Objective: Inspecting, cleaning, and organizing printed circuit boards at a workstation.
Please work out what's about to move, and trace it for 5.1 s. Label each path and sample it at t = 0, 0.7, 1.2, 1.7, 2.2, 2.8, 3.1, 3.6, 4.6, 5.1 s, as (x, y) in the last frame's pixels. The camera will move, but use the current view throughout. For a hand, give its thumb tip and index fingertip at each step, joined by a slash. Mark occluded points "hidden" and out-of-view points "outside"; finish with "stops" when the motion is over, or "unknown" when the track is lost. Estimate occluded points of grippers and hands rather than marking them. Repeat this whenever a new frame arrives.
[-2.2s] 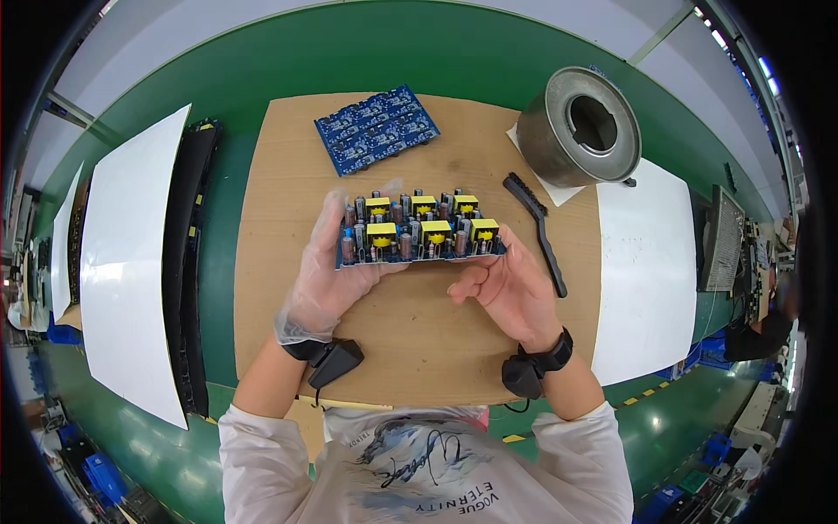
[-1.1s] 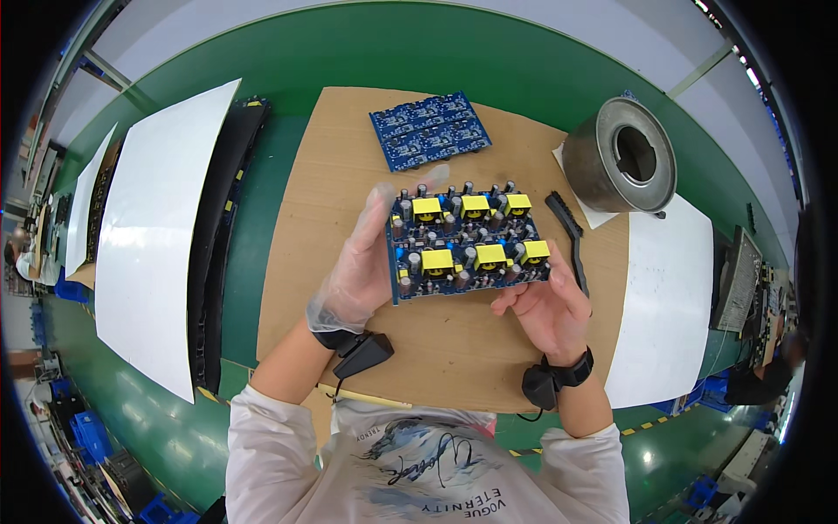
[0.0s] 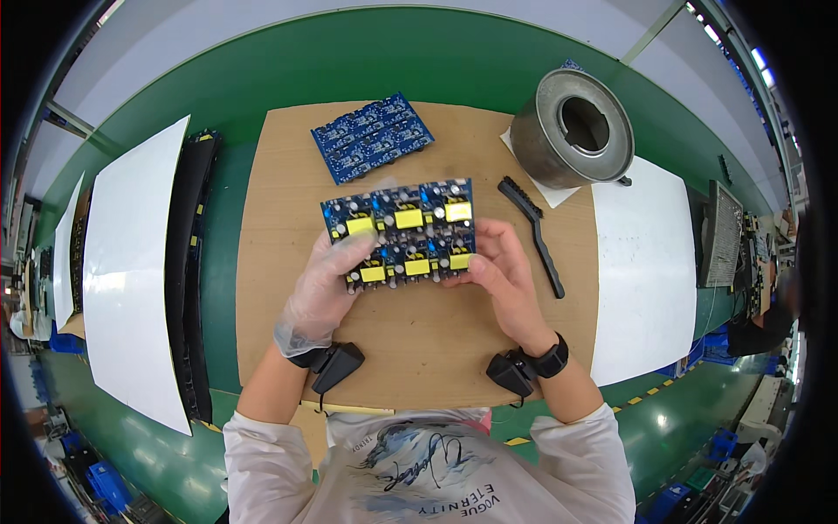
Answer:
blue circuit board with yellow transformers: (401, 236) (415, 255) (416, 255) (421, 254) (445, 228) (446, 223) (432, 224) (432, 222) (433, 227) (437, 231)
left hand: (369, 235)/(384, 196) (396, 278)/(399, 218) (394, 275)/(399, 218) (384, 259)/(404, 204) (374, 236)/(403, 219) (389, 232)/(407, 214) (375, 240)/(392, 213) (362, 235)/(382, 212) (398, 254)/(400, 224) (371, 253)/(380, 225)
right hand: (472, 257)/(465, 236) (459, 277)/(463, 238) (460, 276)/(464, 240) (471, 275)/(464, 220) (514, 240)/(490, 201) (511, 247)/(493, 202) (495, 250)/(479, 208) (487, 254)/(473, 215) (476, 265)/(478, 217) (519, 237)/(481, 210)

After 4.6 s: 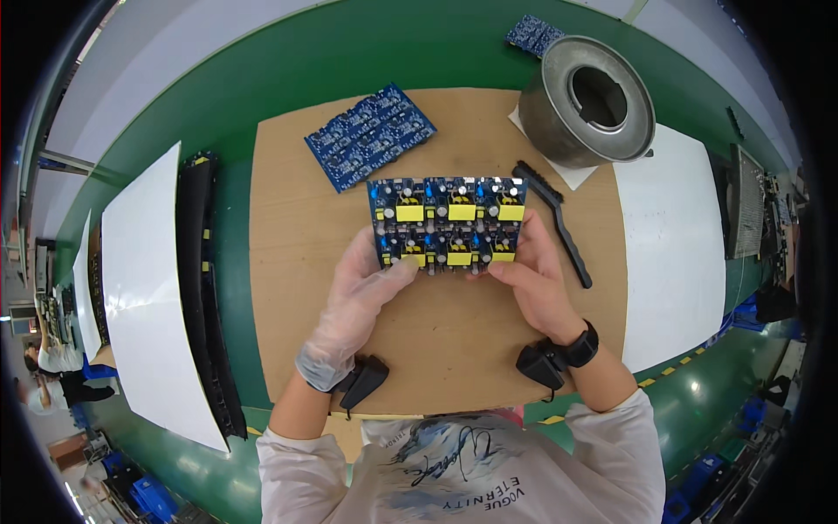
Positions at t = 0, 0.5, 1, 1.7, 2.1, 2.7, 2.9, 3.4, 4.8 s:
left hand: (411, 258)/(410, 224) (382, 262)/(388, 230) (353, 225)/(402, 205) (354, 222)/(401, 206) (355, 225)/(398, 207) (356, 225)/(398, 213) (358, 226)/(399, 213) (362, 223)/(403, 209) (353, 225)/(399, 211)
right hand: (496, 261)/(494, 207) (540, 229)/(497, 200) (537, 218)/(488, 216) (535, 215)/(481, 229) (535, 215)/(481, 229) (536, 213)/(480, 229) (535, 212)/(479, 230) (539, 211)/(480, 234) (531, 223)/(484, 212)

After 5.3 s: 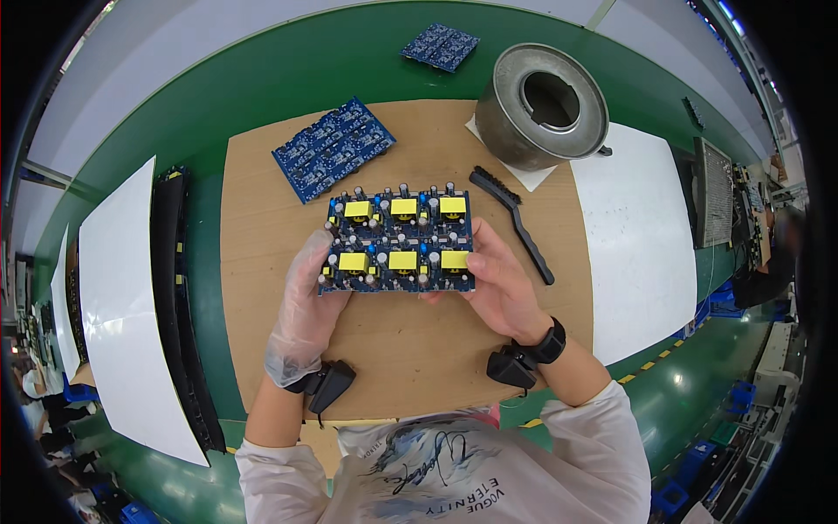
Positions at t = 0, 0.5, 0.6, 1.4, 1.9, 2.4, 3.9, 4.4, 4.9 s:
blue circuit board with yellow transformers: (398, 241) (400, 241) (399, 238) (414, 340) (398, 234) (391, 238) (392, 234) (388, 243) (393, 249)
left hand: (352, 278)/(339, 239) (354, 273)/(344, 232) (348, 271)/(349, 231) (381, 285)/(411, 280) (322, 235)/(363, 221) (315, 233)/(342, 217) (319, 232)/(349, 217) (328, 261)/(333, 218) (334, 266)/(327, 224)
right hand: (473, 253)/(444, 230) (473, 252)/(447, 231) (476, 251)/(449, 229) (436, 277)/(413, 263) (487, 221)/(470, 214) (478, 233)/(466, 239) (482, 228)/(464, 230) (487, 250)/(468, 236) (491, 256)/(476, 245)

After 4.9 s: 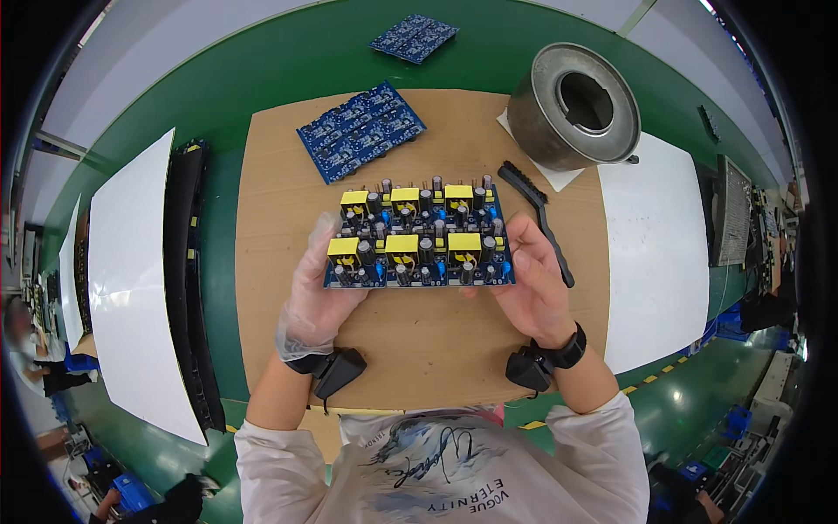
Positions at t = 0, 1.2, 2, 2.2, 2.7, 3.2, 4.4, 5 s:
blue circuit board with yellow transformers: (418, 237) (415, 238) (414, 233) (407, 225) (421, 249) (431, 254) (434, 228) (431, 236)
left hand: (354, 250)/(349, 207) (334, 223)/(367, 199) (330, 218)/(362, 198) (317, 232)/(356, 206) (364, 288)/(387, 235) (395, 318)/(415, 245) (329, 227)/(381, 212) (323, 225)/(381, 212)
right hand: (519, 252)/(504, 240) (506, 256)/(498, 241) (512, 233)/(488, 229) (500, 242)/(485, 224) (474, 257)/(478, 207) (473, 261)/(481, 201) (547, 227)/(497, 204) (542, 251)/(496, 218)

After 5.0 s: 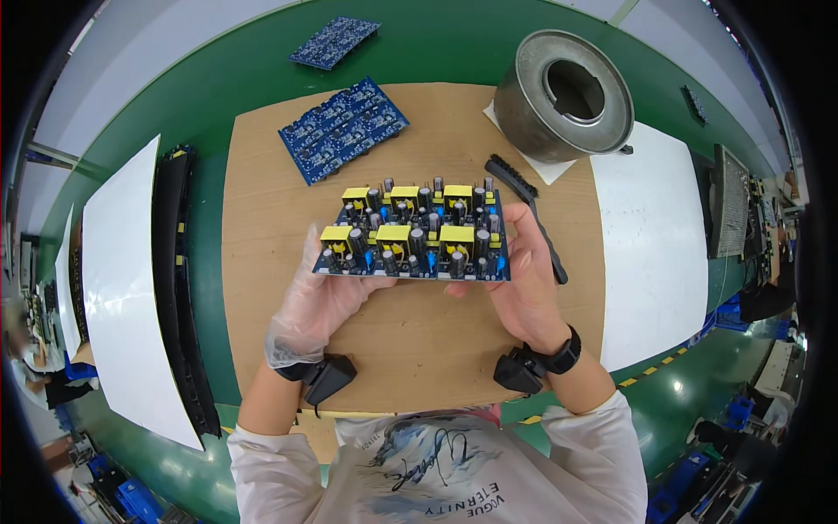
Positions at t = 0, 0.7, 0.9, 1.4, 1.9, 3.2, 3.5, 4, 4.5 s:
blue circuit board with yellow transformers: (415, 236) (403, 299) (413, 324) (413, 235) (411, 237) (415, 232) (393, 267) (275, 353) (198, 445)
left hand: (305, 228)/(364, 212) (313, 235)/(377, 219) (343, 235)/(398, 244) (301, 216)/(375, 202) (319, 223)/(355, 192) (315, 221)/(359, 191) (250, 260)/(304, 219) (175, 458)/(160, 393) (241, 476)/(143, 443)
right hand: (529, 250)/(483, 215) (487, 227)/(446, 221) (447, 267)/(424, 232) (525, 218)/(497, 187) (504, 224)/(466, 205) (520, 232)/(485, 197) (527, 262)/(486, 215) (345, 349)/(304, 314) (204, 413)/(202, 400)

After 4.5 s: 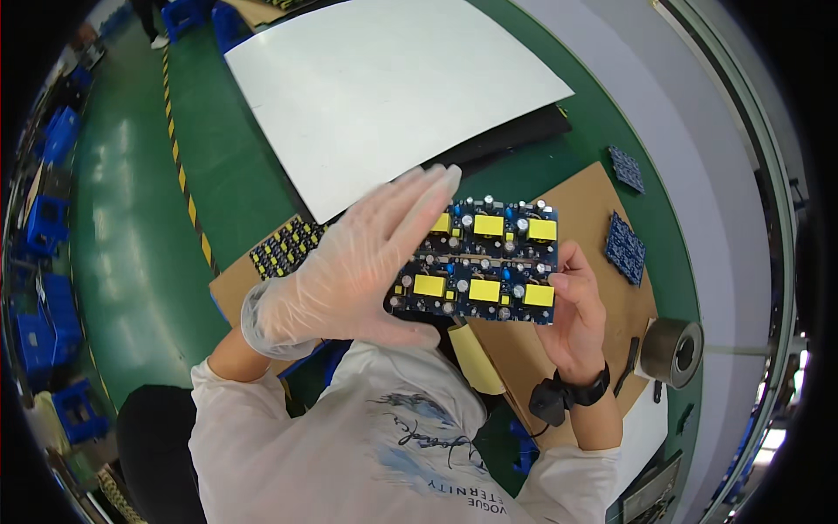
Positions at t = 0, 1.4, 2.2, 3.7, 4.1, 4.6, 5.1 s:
blue circuit board with yellow transformers: (474, 262) (294, 312) (295, 295) hidden hidden (455, 332) (455, 332)
blue circuit board with yellow transformers: (626, 169) (626, 169) hidden (603, 140) (630, 144) (642, 325) (605, 367)
left hand: (429, 320)/(445, 174) (313, 310)/(291, 308) (310, 297)/(278, 305) (385, 287)/(398, 276) (418, 268)/(432, 258) (455, 245)/(463, 229) (524, 335)/(537, 321)
right hand: (557, 277)/(552, 266) (521, 241)/(504, 238) (627, 240)/(613, 234) (591, 153)/(600, 144) (652, 144)/(649, 149) (648, 349)/(655, 346) (634, 295)/(634, 300)

